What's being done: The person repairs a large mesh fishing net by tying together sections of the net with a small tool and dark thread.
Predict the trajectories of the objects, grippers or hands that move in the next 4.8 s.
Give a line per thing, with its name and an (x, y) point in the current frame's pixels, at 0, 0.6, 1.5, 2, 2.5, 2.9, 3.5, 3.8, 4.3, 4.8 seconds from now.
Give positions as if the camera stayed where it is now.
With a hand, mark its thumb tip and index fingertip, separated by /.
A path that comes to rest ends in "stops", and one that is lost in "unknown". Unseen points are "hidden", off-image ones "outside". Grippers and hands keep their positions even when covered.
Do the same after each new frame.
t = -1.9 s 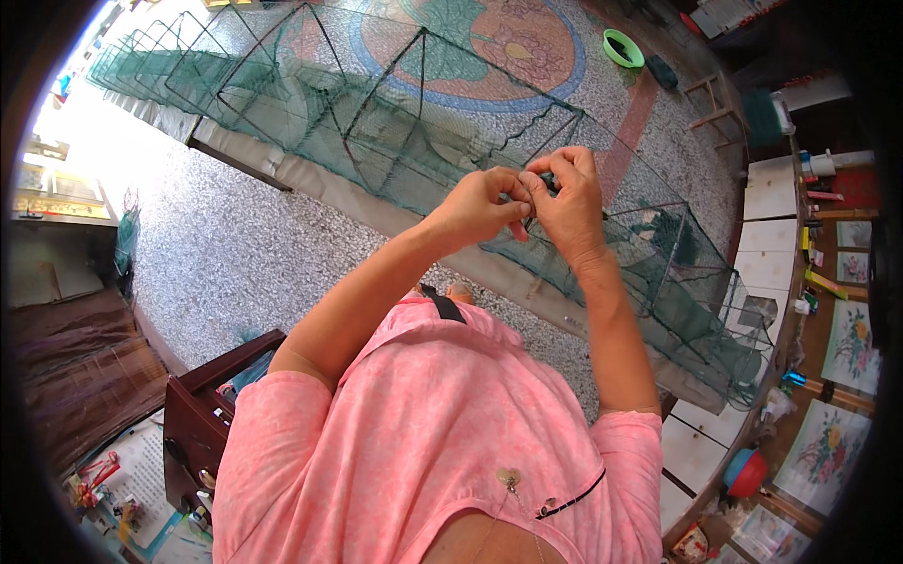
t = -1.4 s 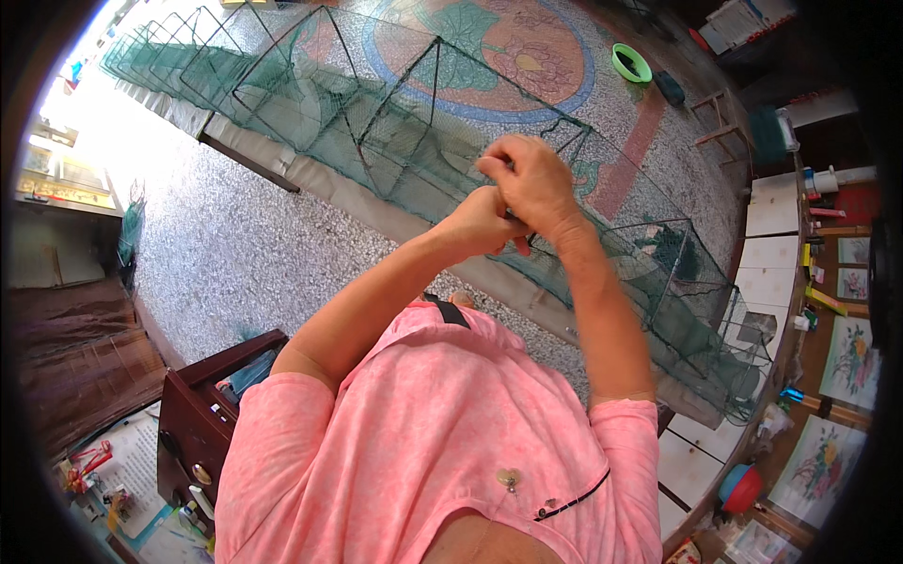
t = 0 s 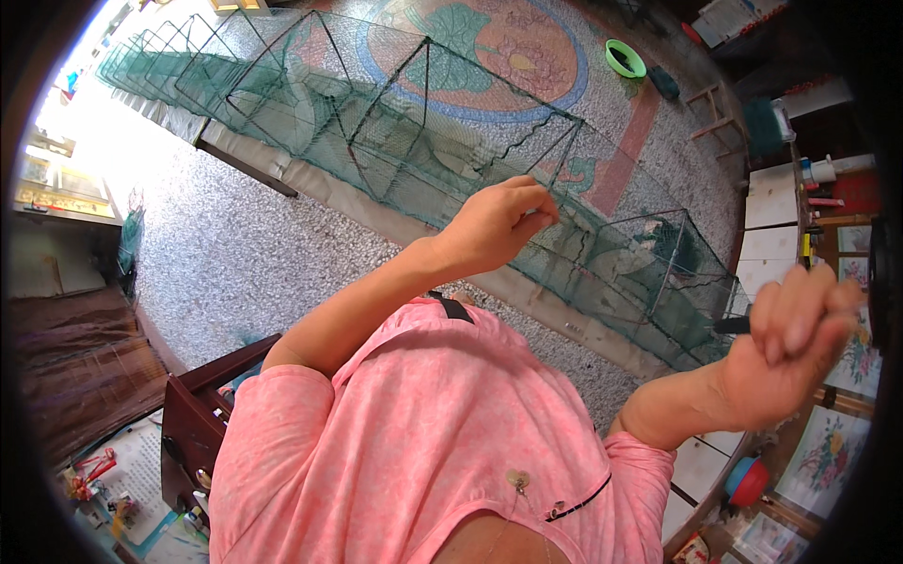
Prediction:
small netting needle wound with dark thread: (748, 323) (589, 218) hidden hidden hidden (765, 184) (764, 250) (697, 245) (580, 226) (572, 218)
left hand: (544, 221)/(552, 215) (514, 232)/(520, 235) (516, 223)/(518, 224) (517, 222)/(522, 214) (516, 224)/(516, 185) (517, 219)/(511, 175) (530, 232)/(551, 215) (516, 235)/(526, 236) (495, 238)/(508, 234) (501, 234)/(509, 231)
right hand: (843, 321)/(816, 302) (576, 212)/(579, 212) (515, 188)/(524, 189) (480, 151)/(492, 153) (553, 12)/(542, 24) (833, 113)/(808, 112) (843, 191)/(818, 204) (731, 178)/(707, 167) (568, 223)/(571, 219) (548, 217)/(561, 207)

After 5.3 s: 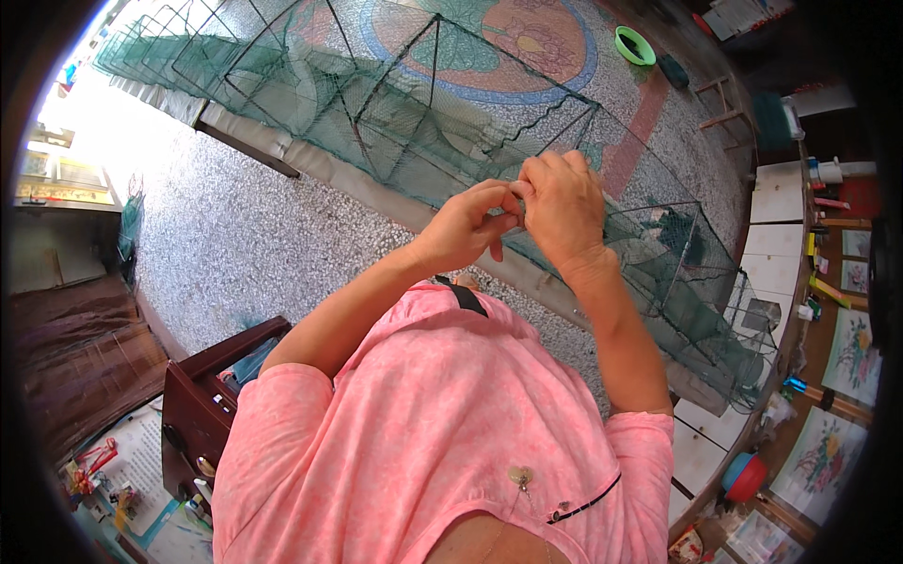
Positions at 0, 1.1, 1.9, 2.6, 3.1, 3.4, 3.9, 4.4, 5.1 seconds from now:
small netting needle wound with dark thread: hidden (754, 212) (610, 217) (577, 221) (599, 229) (620, 239) (686, 272) (710, 260) (579, 228)
left hand: (512, 220)/(518, 218) (519, 206)/(523, 180) (509, 233)/(525, 232) (505, 220)/(514, 221) (502, 228)/(511, 221) (499, 229)/(506, 217) (514, 214)/(518, 193) (536, 233)/(558, 226) (495, 242)/(516, 235)
right hand: (518, 181)/(529, 181) (842, 163)/(808, 156) (593, 211)/(595, 203) (549, 209)/(563, 196) (505, 187)/(514, 187) (448, 172)/(459, 167) (789, 290)/(755, 250) (764, 253)/(749, 228) (573, 228)/(573, 222)

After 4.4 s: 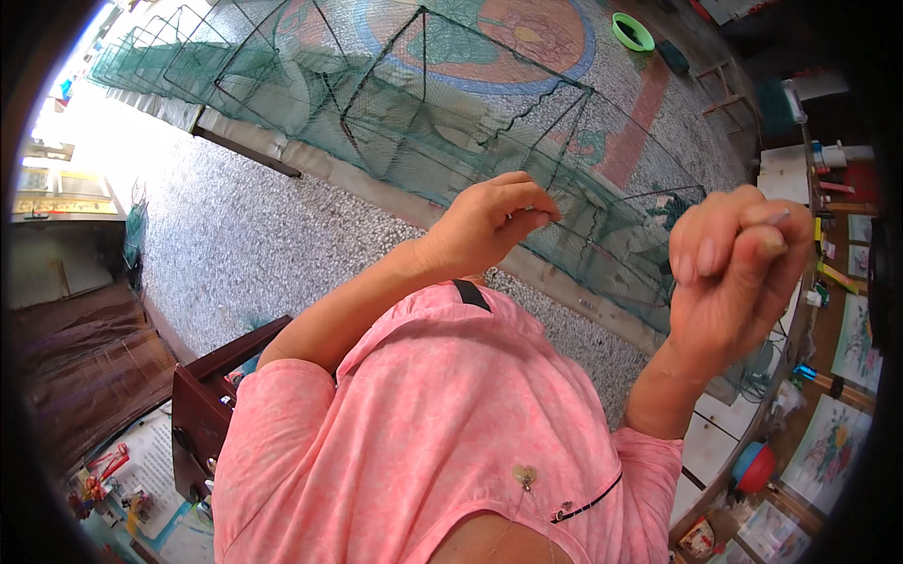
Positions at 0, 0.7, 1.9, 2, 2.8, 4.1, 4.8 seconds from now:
small netting needle wound with dark thread: (713, 243) (578, 214) hidden hidden (690, 250) (566, 195) hidden
left hand: (534, 221)/(556, 213) (493, 232)/(514, 224) (508, 226)/(507, 204) (511, 224)/(509, 200) (541, 242)/(564, 196) (510, 238)/(520, 234) (503, 239)/(509, 226)
right hand: (771, 234)/(754, 208) (572, 215)/(572, 208) (412, 212)/(427, 200) (407, 219)/(421, 205) (676, 242)/(690, 221) (556, 205)/(556, 194) (377, 240)/(389, 225)

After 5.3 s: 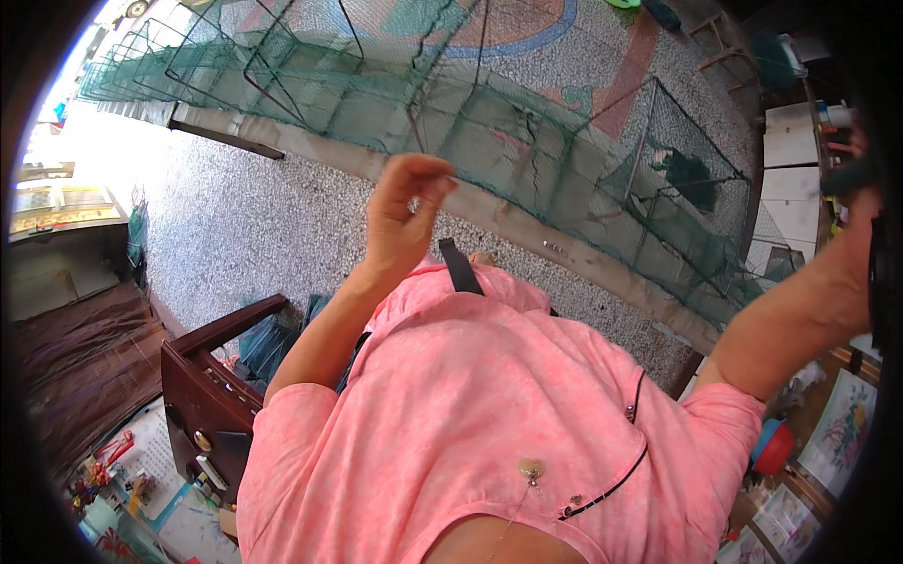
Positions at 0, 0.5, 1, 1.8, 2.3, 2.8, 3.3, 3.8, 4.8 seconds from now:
small netting needle wound with dark thread: hidden (843, 264) hidden (405, 35) (431, 69) (415, 120) (432, 267) outside (408, 84)
left hand: (449, 187)/(445, 169) (546, 245)/(551, 239) (493, 222)/(503, 206) (324, 134)/(346, 134) (378, 141)/(398, 150) (387, 148)/(400, 152) (424, 143)/(404, 134) (379, 142)/(390, 146) (356, 149)/(375, 162)

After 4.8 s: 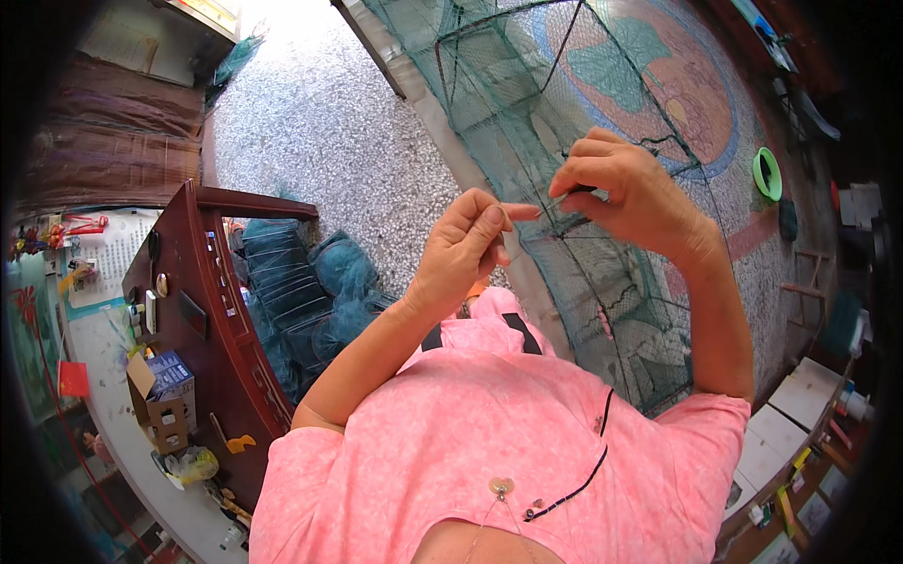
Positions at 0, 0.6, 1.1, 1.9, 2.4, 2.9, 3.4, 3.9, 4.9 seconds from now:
small netting needle wound with dark thread: (581, 190) (493, 266) (756, 153) (577, 181) (535, 188) (544, 181) (552, 174) (561, 167) hidden
left hand: (492, 204)/(499, 227) (508, 219)/(511, 225) (523, 211)/(521, 209) (488, 185)/(497, 201) (484, 193)/(490, 202) (539, 233)/(533, 210) (468, 157)/(480, 169) (475, 174)/(483, 188) (536, 206)/(527, 198)
right hand: (573, 203)/(572, 196) (499, 276)/(503, 267) unknown

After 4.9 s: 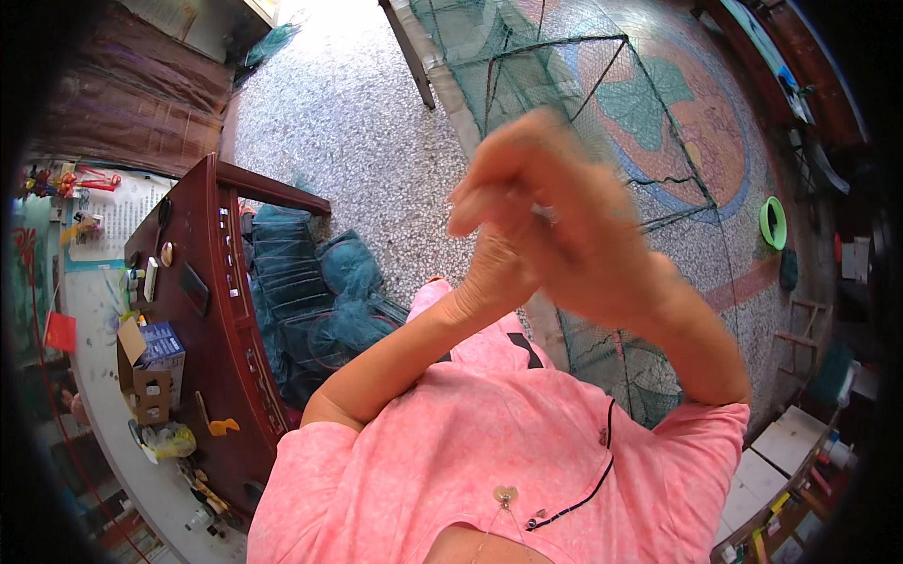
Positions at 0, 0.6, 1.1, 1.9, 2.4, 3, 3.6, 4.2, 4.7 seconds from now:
small netting needle wound with dark thread: hidden (607, 168) (594, 174) (652, 151) (710, 129) (589, 168) (558, 170) (557, 53) hidden
left hand: (567, 226)/(559, 217) (500, 159)/(505, 171) (503, 174)/(510, 187) (541, 203)/(542, 187) (498, 156)/(505, 166) (495, 157)/(496, 164) (499, 175)/(503, 180) (557, 190)/(559, 167) (546, 131)/(549, 142)
right hand: (484, 215)/(486, 202) (609, 167)/(610, 162) (575, 184)/(576, 177) (485, 240)/(486, 227) (665, 119)/(660, 108) (589, 168)/(588, 166) (533, 181)/(539, 173) outside unknown

